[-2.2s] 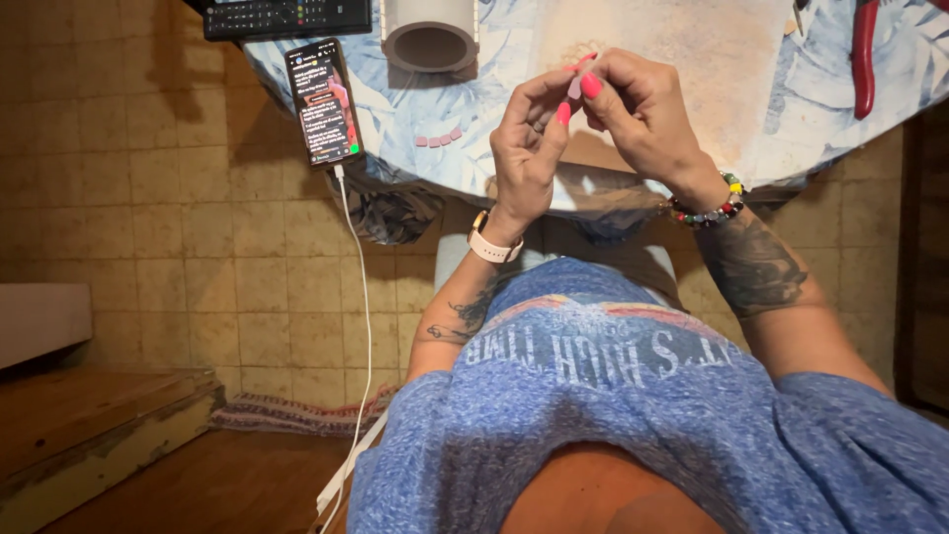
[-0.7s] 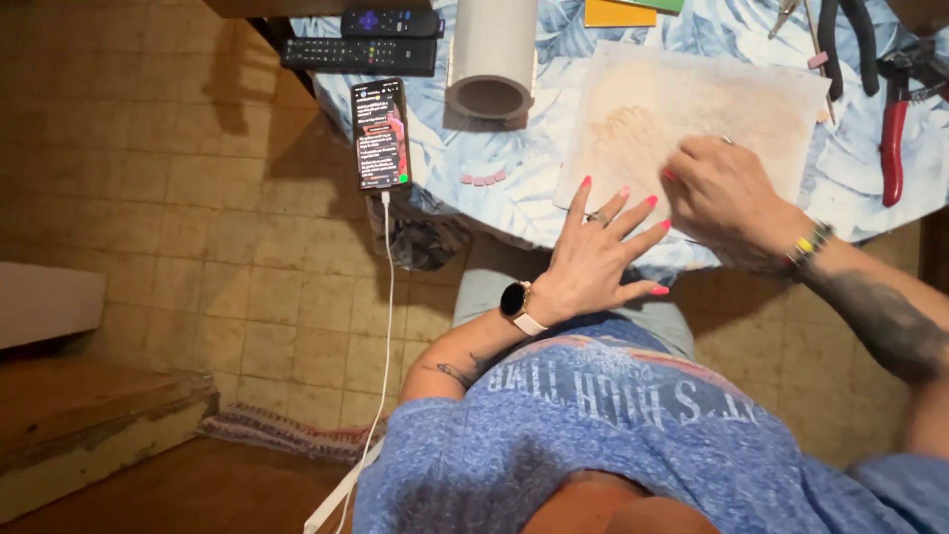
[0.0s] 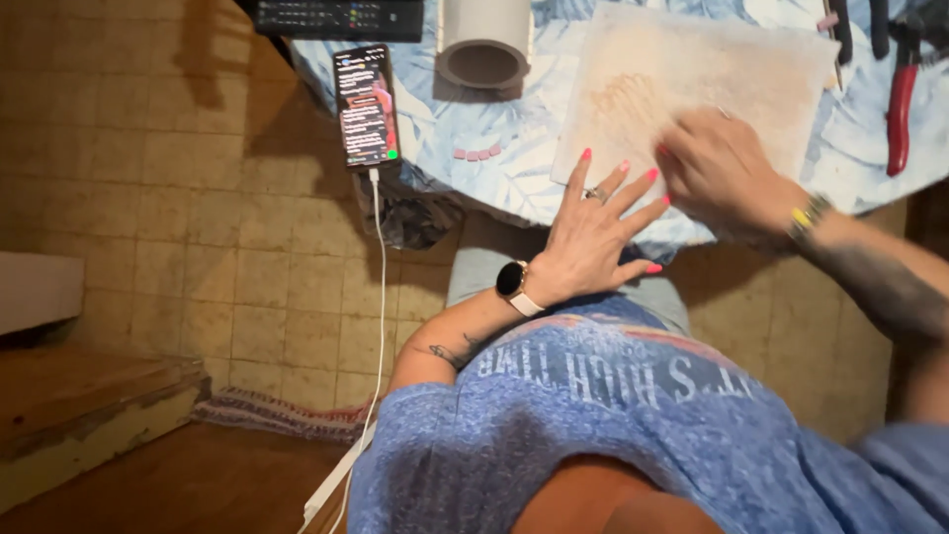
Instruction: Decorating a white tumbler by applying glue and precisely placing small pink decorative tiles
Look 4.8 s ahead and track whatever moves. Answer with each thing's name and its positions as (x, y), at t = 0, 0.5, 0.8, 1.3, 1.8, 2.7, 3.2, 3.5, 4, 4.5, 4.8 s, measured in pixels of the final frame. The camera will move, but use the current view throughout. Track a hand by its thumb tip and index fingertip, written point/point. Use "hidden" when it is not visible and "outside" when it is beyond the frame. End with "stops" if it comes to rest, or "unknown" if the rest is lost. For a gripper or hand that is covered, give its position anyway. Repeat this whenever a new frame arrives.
small pink square tile: hidden hidden (687, 124) (664, 146) (656, 153) hidden hidden (679, 143) (699, 105) (664, 93) (656, 97)
left hand: (654, 268)/(667, 202) (659, 267)/(673, 195) (674, 183)/(661, 121) (653, 161)/(672, 129) (653, 169)/(676, 126) (661, 222)/(670, 192) (663, 250)/(672, 191) (662, 172)/(668, 116) (686, 124)/(713, 82) (648, 123)/(676, 46) (649, 106)/(680, 69)
right hand: (666, 151)/(676, 159) (768, 185)/(741, 180) (689, 109)/(689, 129) (669, 143)/(664, 165) (664, 148)/(658, 174) (671, 125)/(692, 128) (735, 185)/(744, 186) (686, 138)/(689, 155) (711, 99)/(698, 130) (673, 88)/(659, 119) (666, 94)/(652, 125)

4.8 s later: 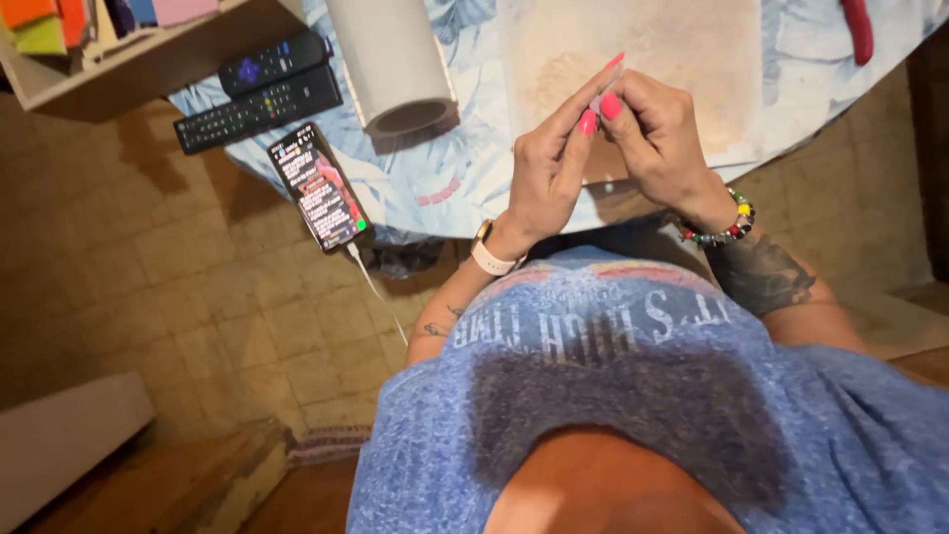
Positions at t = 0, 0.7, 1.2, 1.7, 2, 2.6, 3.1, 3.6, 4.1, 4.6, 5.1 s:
small pink square tile: (596, 104) (633, 97) (619, 105) (557, 129) (566, 135) (570, 188) (563, 196) (579, 186) (600, 170) stops
left hand: (592, 120)/(611, 70) (626, 112)/(639, 66) (614, 125)/(623, 78) (537, 157)/(553, 117) (540, 158)/(563, 117) (524, 175)/(571, 130) (493, 172)/(559, 129) (538, 163)/(583, 123) (596, 188)/(586, 132) (600, 181)/(599, 153) (600, 181)/(595, 156)
right hand: (605, 99)/(602, 125) (653, 85)/(640, 112) (623, 103)/(633, 120) (582, 119)/(596, 125) (567, 142)/(586, 132) (580, 189)/(589, 178) (593, 178)/(604, 174) (585, 177)/(590, 172) (597, 170)/(616, 156) (606, 155)/(632, 135) (627, 139)/(633, 137)

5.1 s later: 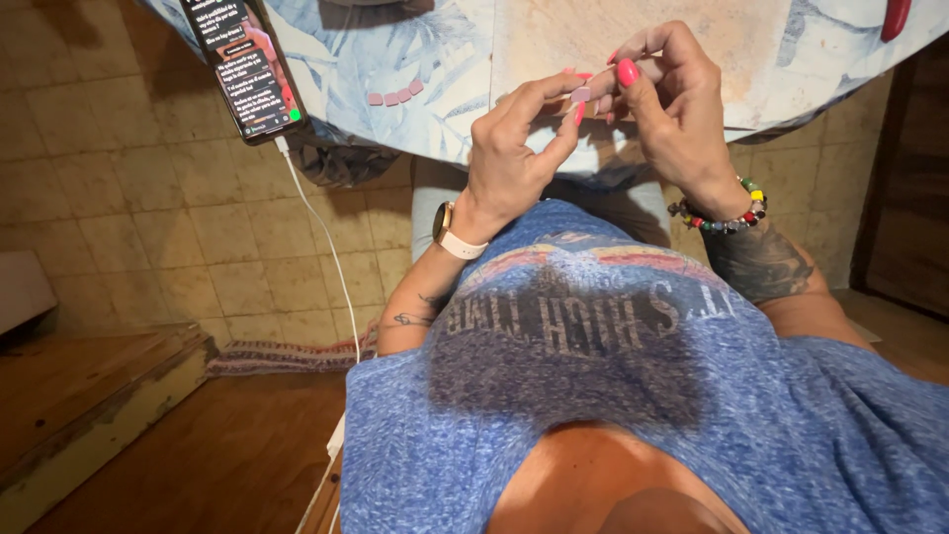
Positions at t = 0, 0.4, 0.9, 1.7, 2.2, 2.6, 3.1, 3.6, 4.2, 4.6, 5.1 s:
small pink square tile: (581, 95) (580, 93) (581, 95) (585, 93) (586, 97) (607, 93) hidden hidden hidden (532, 22) (443, 81)
left hand: (575, 114)/(576, 80) (576, 112)/(575, 79) (579, 111)/(577, 84) (573, 116)/(579, 84) (571, 118)/(576, 90) (590, 130)/(592, 99) (616, 183)/(614, 123) (605, 185)/(617, 123) (615, 194)/(617, 120) (614, 183)/(623, 137) (558, 182)/(581, 161)
right hand: (618, 64)/(624, 66) (592, 92)/(619, 72) (592, 90)/(617, 77) (594, 86)/(608, 87) (600, 90)/(607, 94) (608, 95)/(613, 112) (607, 51)/(629, 60) (654, 103)/(657, 107) (679, 123)/(692, 112) (535, 27)/(530, 16) (433, 82)/(433, 80)

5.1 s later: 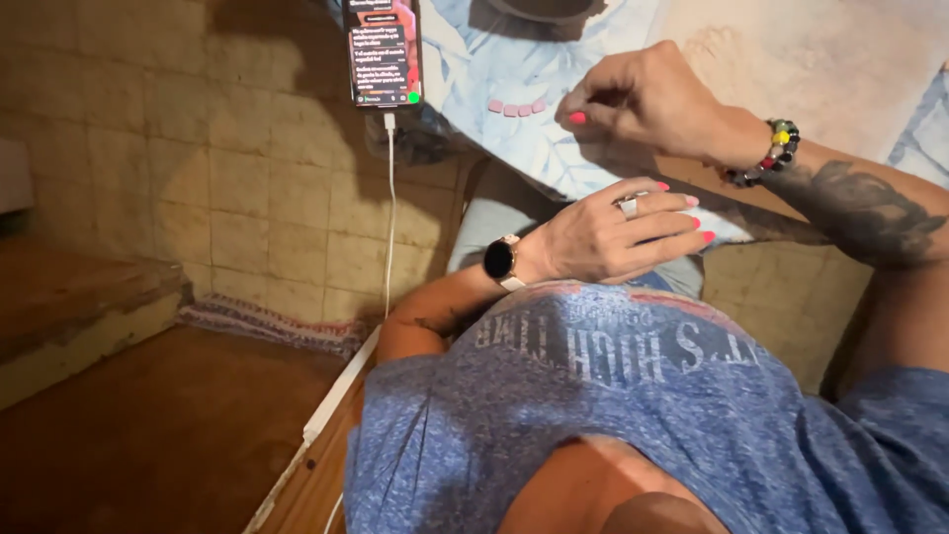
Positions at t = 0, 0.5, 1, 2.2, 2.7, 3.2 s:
small pink square tile: (562, 116) (549, 101) (560, 97) (592, 100) stops
left hand: (678, 247)/(705, 233) (665, 231)/(694, 220) (666, 224)/(689, 218) (877, 249)/outside outside (643, 232)/(863, 91)
right hand: (569, 118)/(568, 115) (575, 104)/(552, 96) (571, 102)/(562, 84) unknown

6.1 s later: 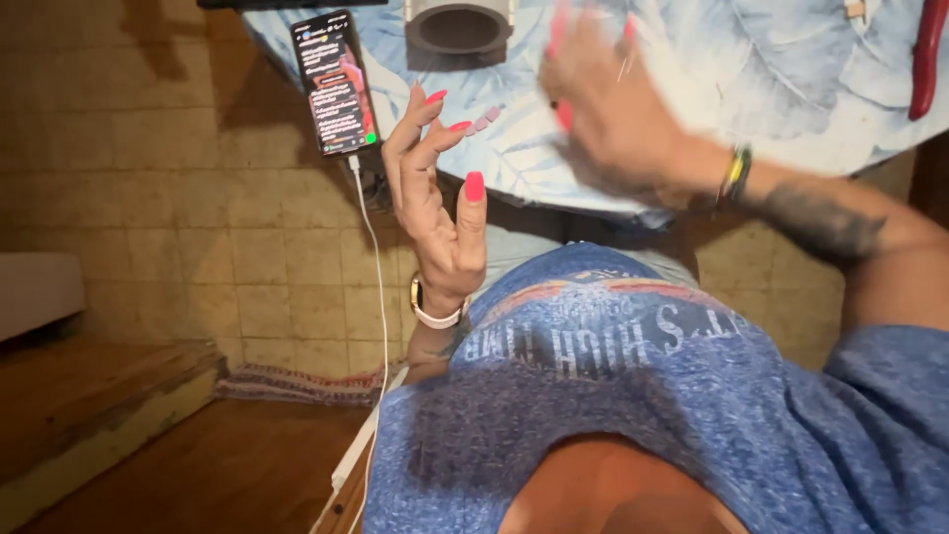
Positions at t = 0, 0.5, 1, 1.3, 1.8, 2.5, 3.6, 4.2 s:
white tumbler with mosaic decoration: (458, 24) (458, 24) (458, 24) (458, 24) (458, 24) (458, 24) (591, 80) (601, 125)
left hand: (469, 179)/(462, 132) (518, 174)/(523, 137) (583, 164)/(589, 140) (668, 184)/(674, 160) (660, 204)/(803, 39) outside (490, 45)/(577, 24) (551, 89)/(570, 85)

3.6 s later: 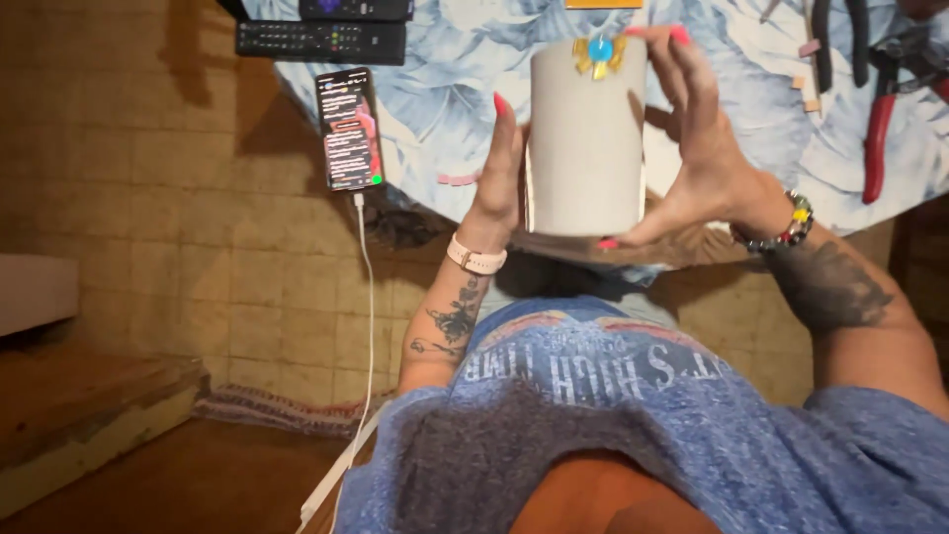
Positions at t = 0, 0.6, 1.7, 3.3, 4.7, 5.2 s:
white tumbler with mosaic decoration: (586, 136) (595, 176) (620, 181) stops
white glue bottle with brown nozzle: hidden hidden (851, 89) (743, 279) (676, 272) (861, 205)
left hand: (497, 99)/(576, 88) (550, 141)/(569, 138) (610, 159)/(586, 137) stops
right hand: (616, 248)/(668, 37) outside (790, 128)/outside (723, 251)/(738, 242) (654, 264)/(649, 270) (803, 131)/(788, 167)

